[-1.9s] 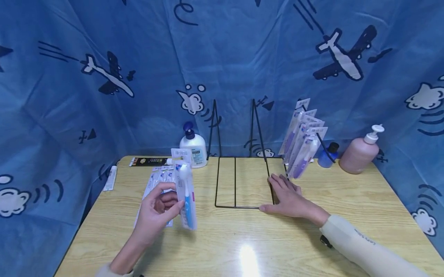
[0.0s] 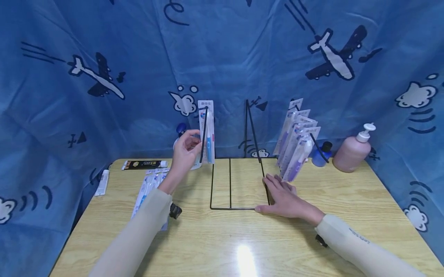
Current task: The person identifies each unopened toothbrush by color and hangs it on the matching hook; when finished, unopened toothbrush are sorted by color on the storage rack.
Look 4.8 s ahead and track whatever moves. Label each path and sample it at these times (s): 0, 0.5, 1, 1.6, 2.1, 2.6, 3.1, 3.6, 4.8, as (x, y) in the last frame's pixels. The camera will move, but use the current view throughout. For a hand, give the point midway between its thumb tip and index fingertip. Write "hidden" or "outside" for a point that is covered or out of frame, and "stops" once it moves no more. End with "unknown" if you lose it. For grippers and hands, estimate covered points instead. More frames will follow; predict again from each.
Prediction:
packaged blue toothbrush: (144, 196) (144, 196) (144, 196) (144, 196) (144, 196) (144, 196) (131, 204) (131, 199) (185, 191)
left hand: (204, 139) (205, 136) (195, 139) (163, 159) (145, 178) (141, 196) (138, 199) (137, 194) (189, 198)

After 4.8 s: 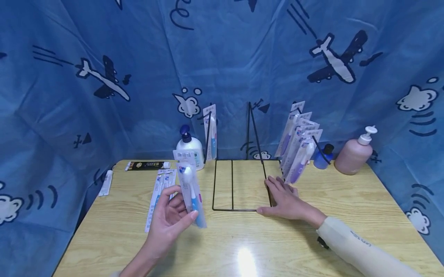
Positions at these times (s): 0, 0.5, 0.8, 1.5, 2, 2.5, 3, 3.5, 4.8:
packaged blue toothbrush: (191, 189) (205, 190) (208, 184) (209, 150) (210, 139) stops
left hand: (192, 198) (205, 198) (207, 192) (209, 159) (210, 147) (209, 146) (194, 154) (164, 174) (157, 201)

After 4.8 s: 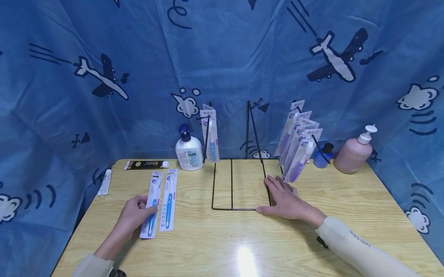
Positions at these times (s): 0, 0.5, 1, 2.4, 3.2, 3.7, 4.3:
packaged blue toothbrush: (151, 205) (153, 201) (168, 189) (207, 189) (211, 147) (210, 142) (212, 141)
left hand: (156, 200) (157, 197) (172, 190) (207, 197) (210, 157) (211, 153) (199, 160)

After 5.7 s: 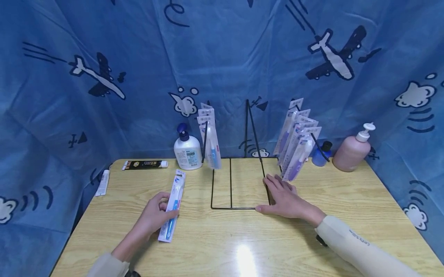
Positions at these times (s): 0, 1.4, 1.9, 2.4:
packaged blue toothbrush: (173, 206) (197, 195) (201, 193) (205, 166)
left hand: (179, 201) (197, 200) (200, 198) (204, 171)

